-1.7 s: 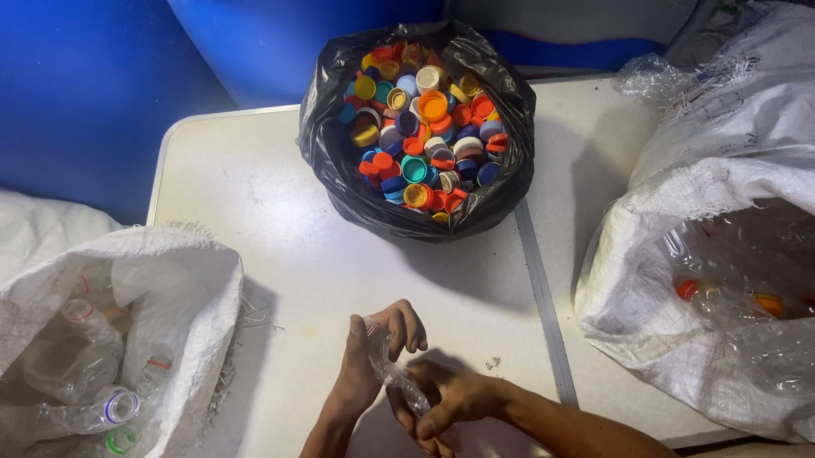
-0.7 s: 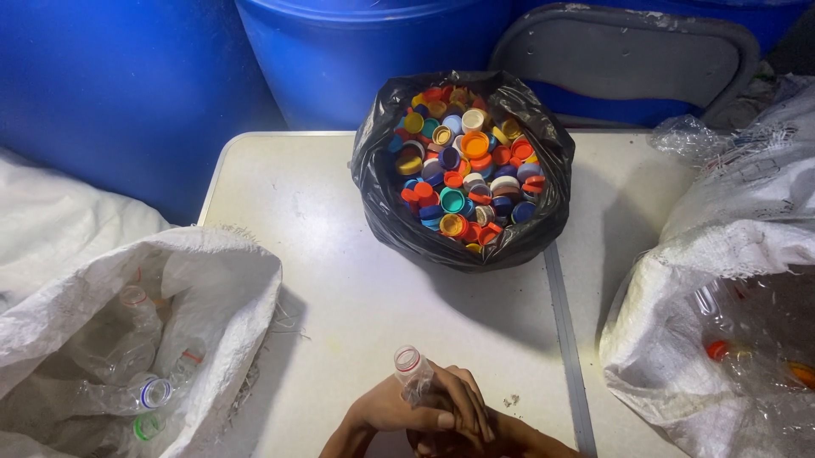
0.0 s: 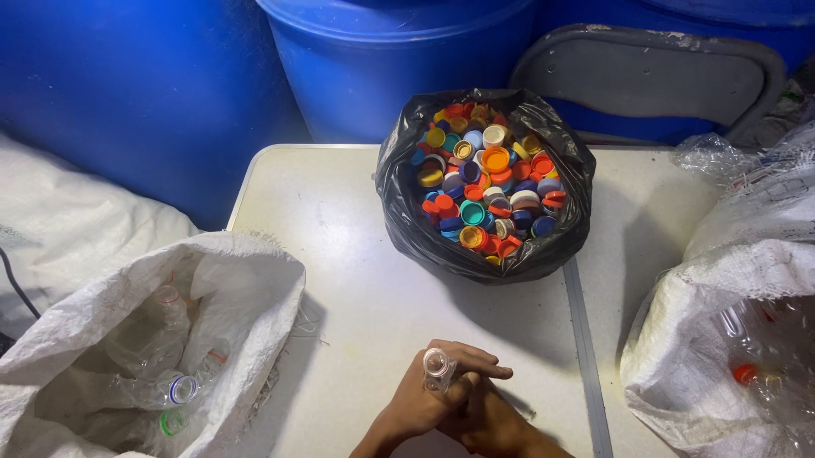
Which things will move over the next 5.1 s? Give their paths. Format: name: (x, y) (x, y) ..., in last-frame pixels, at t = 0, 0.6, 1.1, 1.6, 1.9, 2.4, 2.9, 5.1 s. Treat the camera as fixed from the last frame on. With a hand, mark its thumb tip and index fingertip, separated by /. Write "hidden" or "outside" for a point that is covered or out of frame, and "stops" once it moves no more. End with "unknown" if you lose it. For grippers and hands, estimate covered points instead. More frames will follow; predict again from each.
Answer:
clear crumpled plastic bottle: (443, 382) (489, 355) (470, 385) (481, 358) (480, 359) (472, 345) (478, 348) (497, 359)
left hand: (470, 385)/(501, 373) (480, 362)/(500, 354) (472, 345)/(457, 345) (463, 347)/(453, 339) (453, 341)/(445, 347) (437, 336)/(447, 316) (457, 369)/(452, 372) unknown
right hand: (431, 414)/(430, 392) (501, 383)/(469, 367) (477, 378)/(458, 399) (471, 376)/(467, 369) (480, 386)/(470, 344) (484, 354)/(464, 298) (497, 343)/(465, 294) (482, 339)/(474, 317)

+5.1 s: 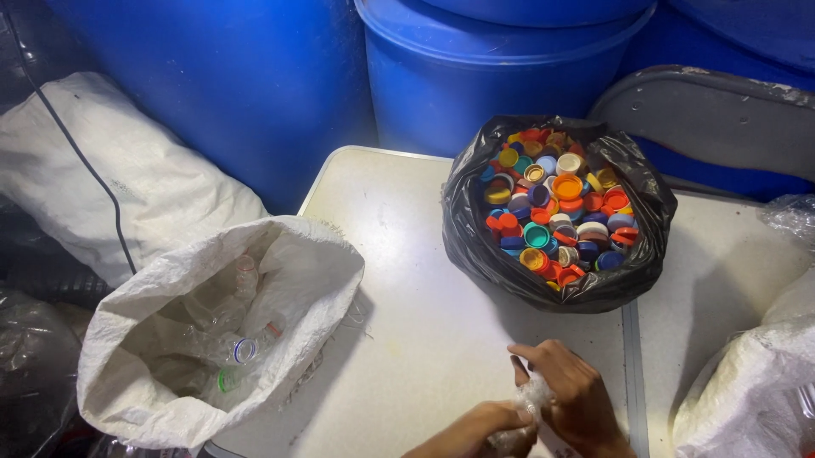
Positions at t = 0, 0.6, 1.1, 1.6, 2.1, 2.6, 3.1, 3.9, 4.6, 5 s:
clear crumpled plastic bottle: (531, 401) (531, 330) (482, 343) (290, 306) (272, 298) stops
clear plastic bottle with red neck ring: hidden hidden hidden hidden hidden hidden hidden outside (471, 368) (467, 361)
red bottle cap: hidden hidden hidden hidden hidden hidden hidden outside (462, 315) (468, 312)
right hand: (522, 376)/(517, 351) (538, 359)/(563, 324) (471, 367)/(501, 331) (287, 331)/(273, 296) (265, 364)/(250, 321) (397, 363)/(385, 324) outside outside (481, 354)/(465, 333) (517, 336)/(505, 350)

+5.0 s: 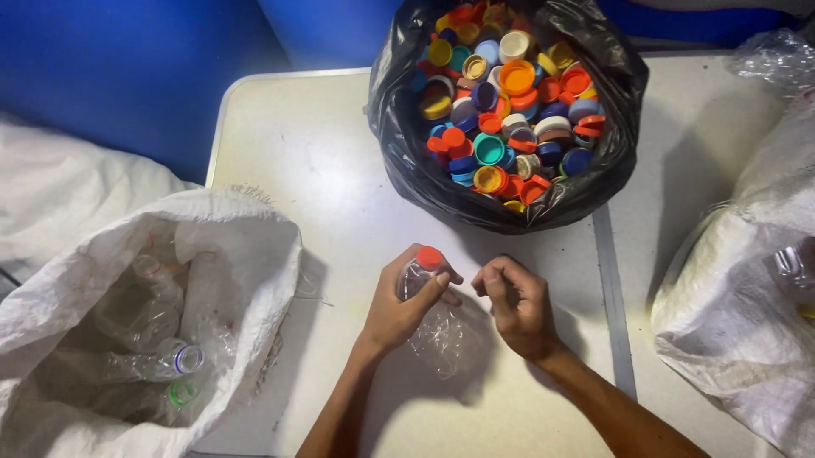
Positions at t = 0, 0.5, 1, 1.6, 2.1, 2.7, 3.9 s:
clear plastic bottle with red neck ring: (436, 316) (435, 344) (425, 340) (444, 343) (441, 334) (454, 367) (441, 348)
red bottle cap: (429, 257) (468, 289) (466, 282) hidden hidden hidden hidden
left hand: (448, 278)/(451, 271) (437, 261)/(473, 303) (436, 260)/(469, 304) (454, 278)/(474, 299) (452, 296)/(470, 288) (454, 359)/(475, 329) (460, 312)/(440, 341)
right hand: (485, 273)/(476, 288) (467, 303)/(467, 289) (468, 300)/(457, 272) (554, 345)/(620, 334) (492, 294)/(514, 249) (460, 374)/(432, 363) (428, 374)/(437, 364)

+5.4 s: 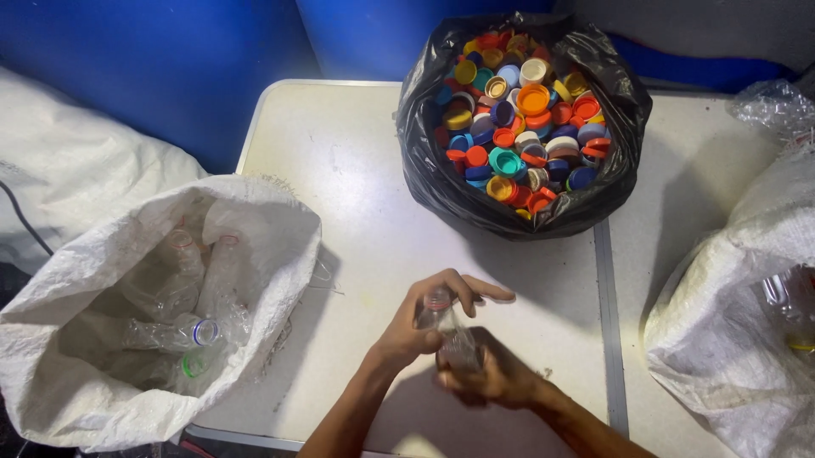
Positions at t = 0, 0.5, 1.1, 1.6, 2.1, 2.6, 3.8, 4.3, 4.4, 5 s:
clear plastic bottle with red neck ring: (455, 341) (454, 371) (460, 324) (494, 292) (370, 338) (178, 304) hidden hidden hidden hidden
left hand: (451, 329)/(474, 308) (472, 397)/(453, 394) (475, 305)/(467, 324) (435, 255)/(452, 251) (426, 254)/(433, 260) (427, 254)/(434, 254) (428, 253)/(436, 250) (428, 252)/(434, 245) (427, 253)/(434, 245) (451, 264)/(447, 254)

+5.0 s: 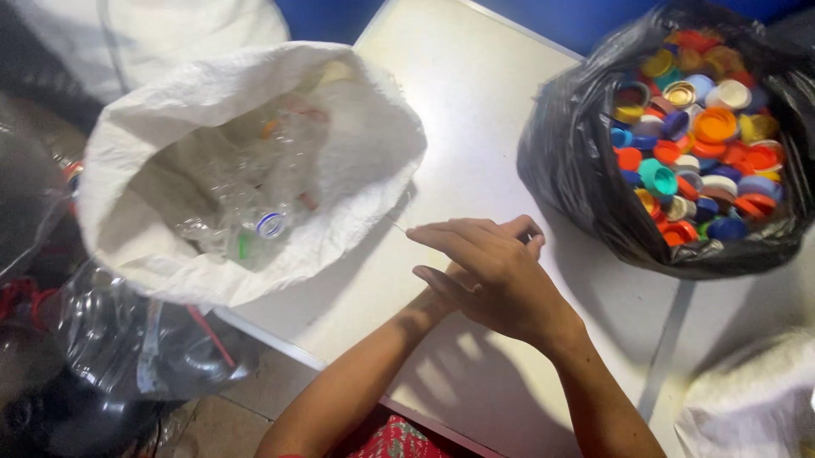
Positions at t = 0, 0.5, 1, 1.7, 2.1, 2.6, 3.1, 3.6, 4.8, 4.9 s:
clear bottle with yellow cap: hidden hidden hidden outside (653, 277) (694, 313) outside outside (798, 340) (741, 361)
white woven sack with purple print: (751, 407) (751, 407) (751, 407) (751, 407) (751, 407) (751, 407) (751, 407) outside outside outside
left hand: (540, 249)/(534, 236) (557, 246)/(551, 244) (552, 259)/(546, 253) (562, 265)/(545, 265) (602, 327)/(587, 257) (575, 267)/(562, 267) (784, 337)/(769, 268) (753, 267)/(779, 252) (672, 260)/(663, 265) (667, 257)/(676, 268)
right hand: (423, 279)/(415, 234) outside outside outside (606, 313)/(639, 284) (606, 311)/(625, 274) (702, 390)/(802, 373) (759, 377)/outside (676, 374)/(754, 317) (653, 384)/(705, 332)

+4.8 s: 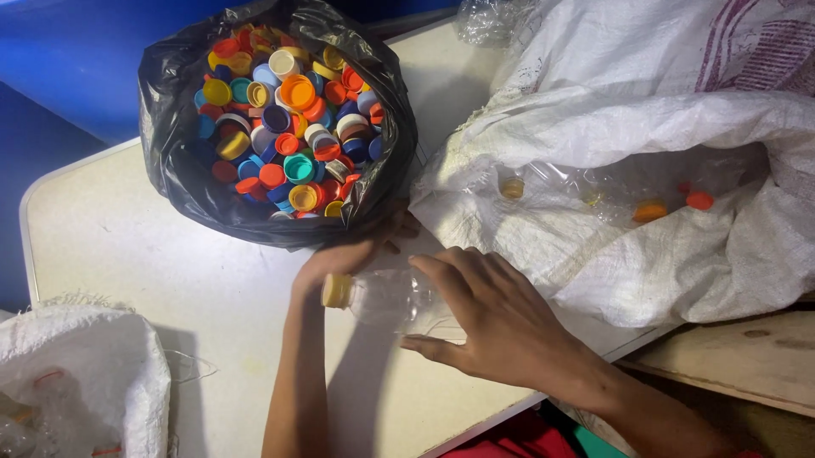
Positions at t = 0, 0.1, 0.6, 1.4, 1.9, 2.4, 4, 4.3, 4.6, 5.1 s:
clear bottle with yellow cap: (392, 296) (416, 313) (440, 353) (440, 353) (440, 353) (440, 353) (440, 353) (440, 353) (440, 353) (419, 305)
white woven sack with purple print: (630, 172) (627, 169) (644, 172) (661, 166) (638, 171) (651, 178) (700, 159) (667, 177) stops
left hand: (399, 217)/(409, 217) (381, 229)/(405, 221) (447, 217)/(413, 210) (424, 127)/(462, 111) (490, 175)/(470, 177) (479, 160)/(500, 142) unknown
right hand: (407, 349)/(419, 255) (425, 352)/(430, 273) (519, 289)/(531, 227) (602, 278)/(614, 264) (564, 305)/(579, 263) (598, 237)/(604, 235) (558, 273)/(552, 233) (534, 310)/(536, 243) (456, 394)/(436, 312) (453, 334)/(442, 286)

